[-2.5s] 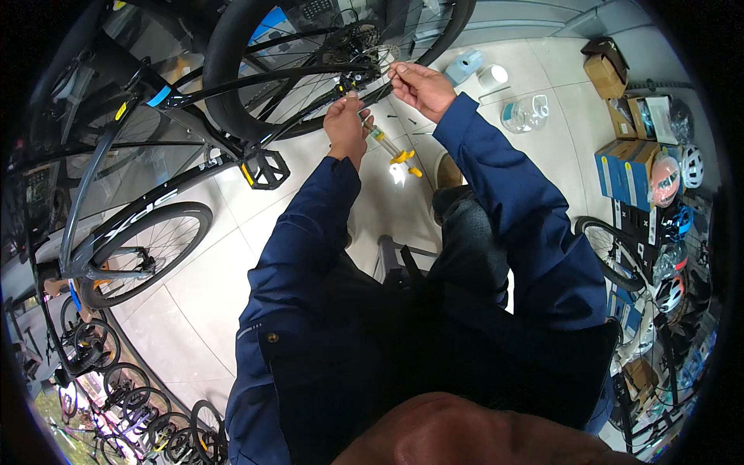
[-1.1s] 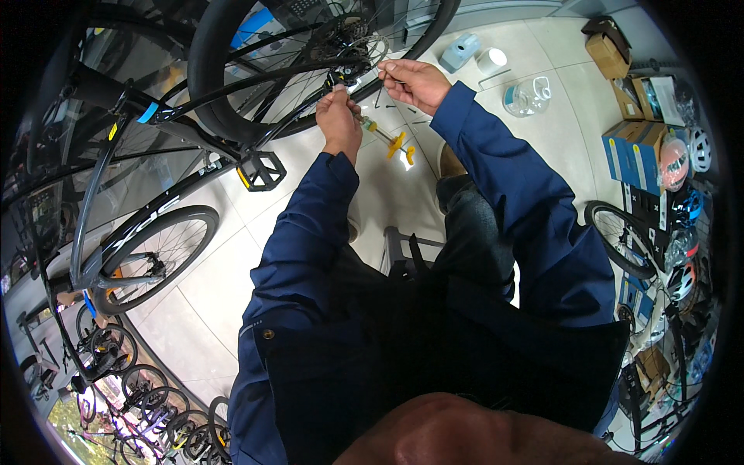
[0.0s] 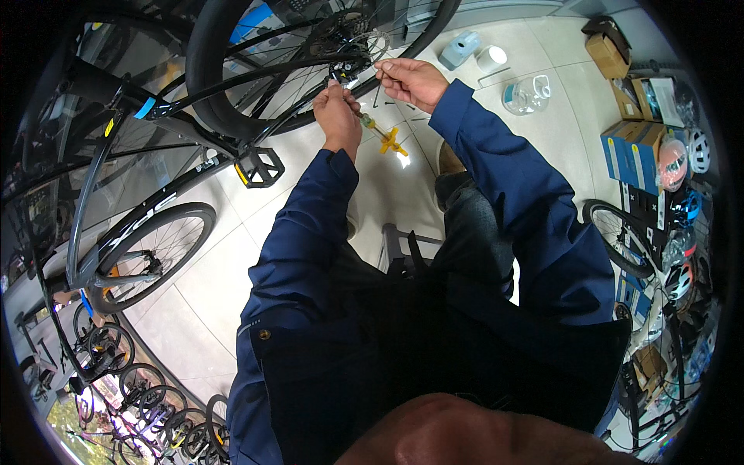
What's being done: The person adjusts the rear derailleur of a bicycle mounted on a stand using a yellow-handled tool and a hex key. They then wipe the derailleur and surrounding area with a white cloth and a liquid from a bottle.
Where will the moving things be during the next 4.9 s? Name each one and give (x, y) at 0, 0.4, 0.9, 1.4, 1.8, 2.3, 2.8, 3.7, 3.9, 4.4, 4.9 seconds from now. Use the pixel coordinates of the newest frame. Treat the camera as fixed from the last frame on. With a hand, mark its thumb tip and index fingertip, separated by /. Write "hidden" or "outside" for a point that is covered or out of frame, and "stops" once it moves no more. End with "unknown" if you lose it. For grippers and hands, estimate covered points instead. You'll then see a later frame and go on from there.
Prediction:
syringe with yellow plunger: (385, 136) (373, 139) (373, 155) (365, 149) (353, 149) (353, 154) (352, 153) (354, 149) (348, 151) stops
small hex key: (377, 93) (373, 105) (361, 108) hidden hidden hidden (362, 119) hidden hidden (351, 116) hidden
left hand: (333, 81)/(339, 88) (342, 102)/(343, 105) (356, 110)/(361, 114) (351, 107)/(354, 109) (348, 107)/(351, 112) (351, 108)/(355, 111) (352, 105)/(358, 104) (356, 96)/(359, 98) (354, 97)/(356, 99) (352, 94)/(356, 100) (350, 92)/(355, 97)
right hand: (384, 65)/(373, 67) (371, 75)/(364, 80) (343, 91)/(343, 94) (340, 89)/(342, 94) (340, 96)/(341, 98) (340, 99)/(340, 98) (366, 115)/(371, 117) (362, 109)/(367, 120) (355, 116)/(368, 119) (358, 111)/(359, 119) (355, 108)/(361, 120)

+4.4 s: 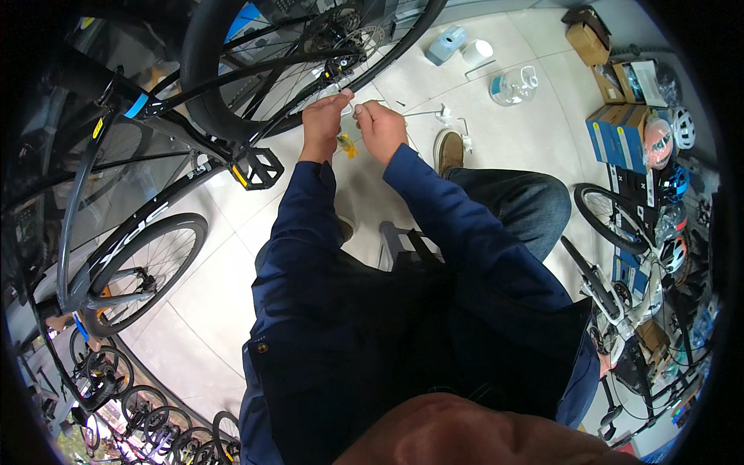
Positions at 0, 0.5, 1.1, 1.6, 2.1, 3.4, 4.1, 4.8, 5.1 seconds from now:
syringe with yellow plunger: (346, 143) (346, 145) (346, 142) (347, 142) (355, 146) (380, 121) (364, 119) (371, 123) (368, 126)
small hex key: (348, 113) hidden hidden hidden hidden (353, 76) (365, 70) hidden hidden
left hand: (348, 91)/(351, 97) (346, 88)/(350, 94) (346, 87)/(349, 93) (347, 88)/(350, 95) (337, 95)/(345, 97) (337, 80)/(343, 84) (342, 80)/(344, 84) (320, 82)/(344, 89) (321, 83)/(341, 92)
right hand: (356, 107)/(356, 115) (352, 104)/(357, 117) (348, 113)/(358, 117) (350, 113)/(356, 116) (364, 92)/(363, 91) (366, 58)/(360, 61) (385, 56)/(368, 66) (366, 81)/(369, 77) (357, 88)/(357, 83)

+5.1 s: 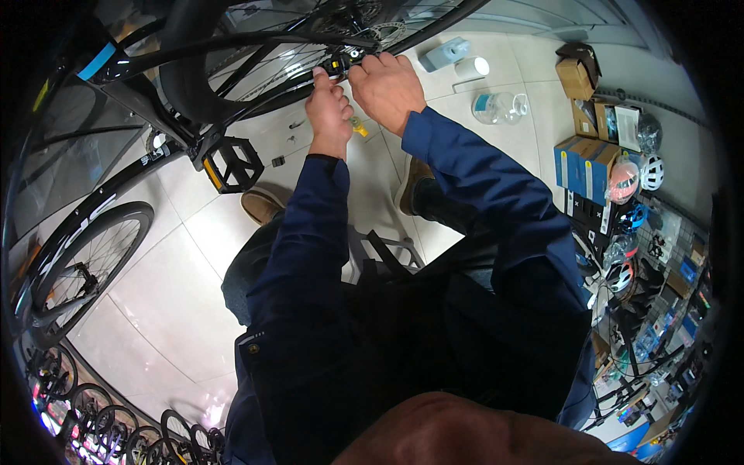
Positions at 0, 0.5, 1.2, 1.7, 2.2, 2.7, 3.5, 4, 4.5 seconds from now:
syringe with yellow plunger: (358, 127) (361, 123) (359, 145) (436, 181) (622, 54) hidden hidden hidden hidden
small hex key: hidden hidden (435, 92) hidden hidden hidden (569, 97) hidden hidden
left hand: (316, 68)/(336, 83) (316, 69)/(335, 83) (311, 81)/(338, 94) (356, 66)/(404, 91) (369, 101)/(374, 96) (492, 45)/(481, 52) (544, 106)/(533, 99) (402, 190)/(397, 185) (309, 183)/(313, 174)
right hand: (361, 85)/(361, 79) (354, 84)/(358, 80) (432, 100)/(432, 96) (432, 201)/(435, 174) (622, 50)/(621, 38) unknown

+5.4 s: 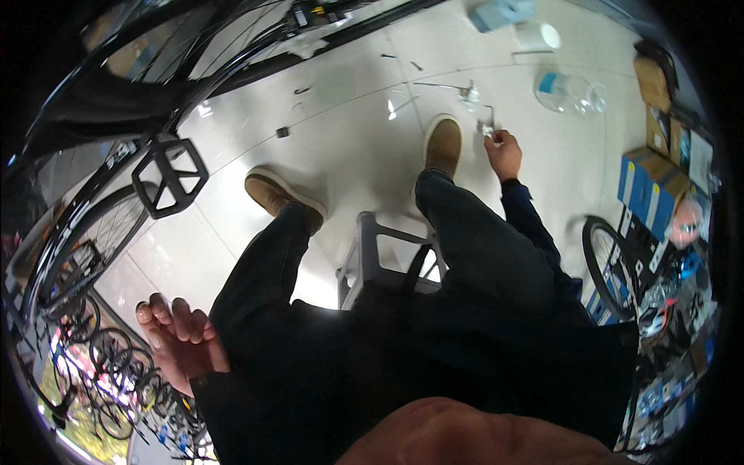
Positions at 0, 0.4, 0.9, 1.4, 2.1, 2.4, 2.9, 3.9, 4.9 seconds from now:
small hex key: hidden hidden hidden hidden hidden hidden (376, 74) (474, 137) (477, 143)
crumpled white tissue wad: (488, 130) (338, 81) (316, 78) (324, 90) (327, 88) (325, 94) (337, 83) stops
small black brake pad: (282, 133) (282, 133) (282, 133) (282, 133) (282, 133) (282, 133) (282, 133) (277, 115) (304, 143)
small black brake pad: (302, 90) (302, 90) (302, 90) (302, 90) (302, 90) (302, 90) (302, 90) (302, 90) (312, 133)
left hand: (151, 333)/(153, 313) (152, 342)/(150, 317) (149, 346)/(149, 322) (152, 349)/(153, 322) (150, 343)/(151, 317) (148, 343)/(150, 315) (151, 344)/(150, 316) (288, 114)/(281, 104) (303, 141)/(303, 103)
right hand: (484, 137)/(490, 134) (346, 82)/(344, 75) (320, 79)/(315, 79) (329, 92)/(325, 93) (326, 95)/(324, 91) (332, 99)/(330, 98) (376, 74)/(372, 66) (473, 139)/(477, 128) (481, 154)/(483, 145)

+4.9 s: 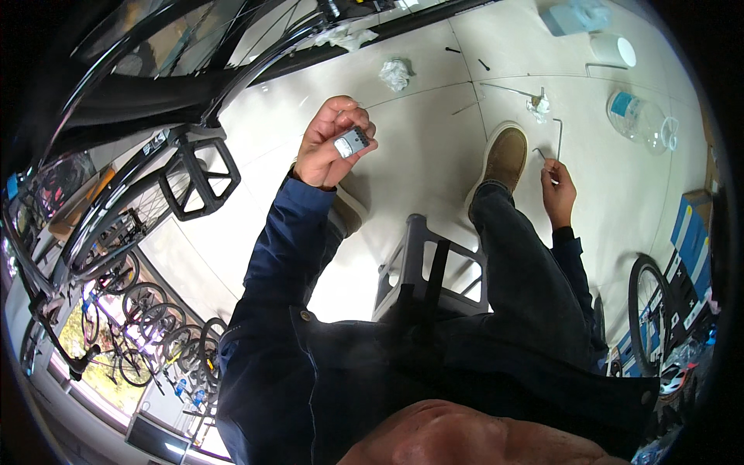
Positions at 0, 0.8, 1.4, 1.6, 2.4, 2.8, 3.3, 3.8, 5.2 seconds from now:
small black brake pad: (352, 142) (336, 121) stops
small black brake pad: (359, 135) (314, 113) (320, 104) (320, 104) (319, 108) (315, 98) (309, 103) (295, 105) (307, 101)
left hand: (350, 142)/(351, 100) (308, 114)/(301, 109) (307, 144)/(298, 133) (300, 152)/(292, 142) (314, 102)/(304, 100) (322, 102)/(313, 97) (317, 105)/(309, 99) (301, 106)/(295, 99) (309, 103)/(308, 92)
right hand: (545, 170)/(548, 161) (551, 173)/(553, 167) (550, 156)/(552, 151) (546, 140)/(547, 135) (555, 171)/(556, 167) (554, 174)/(555, 168) stops

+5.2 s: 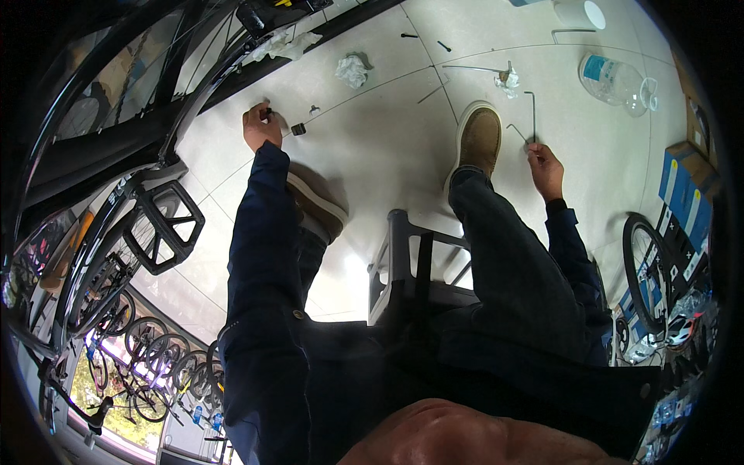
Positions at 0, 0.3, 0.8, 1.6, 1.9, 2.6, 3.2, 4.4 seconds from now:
small hex key: (518, 133) (519, 133) (518, 132) (514, 129) (520, 131) (540, 138) hidden hidden
white cloth wipe: (508, 79) (508, 79) (508, 79) (508, 79) (504, 82) (462, 117) (466, 141) (228, 255)
left hand: (269, 114)/(266, 103) (269, 113)/(267, 104) (269, 117)/(263, 117) (280, 126)/(269, 124) (355, 116)/(366, 103) (431, 93)/(461, 97) (429, 115)/(480, 90) (160, 299)/(157, 223)
right hand: (530, 152)/(530, 146) (530, 151)/(530, 148) (527, 150)/(528, 146) (525, 132)/(527, 125) (507, 93)/(512, 85) (473, 122)/(466, 109) (495, 173)/(497, 157) (264, 348)/(220, 207)

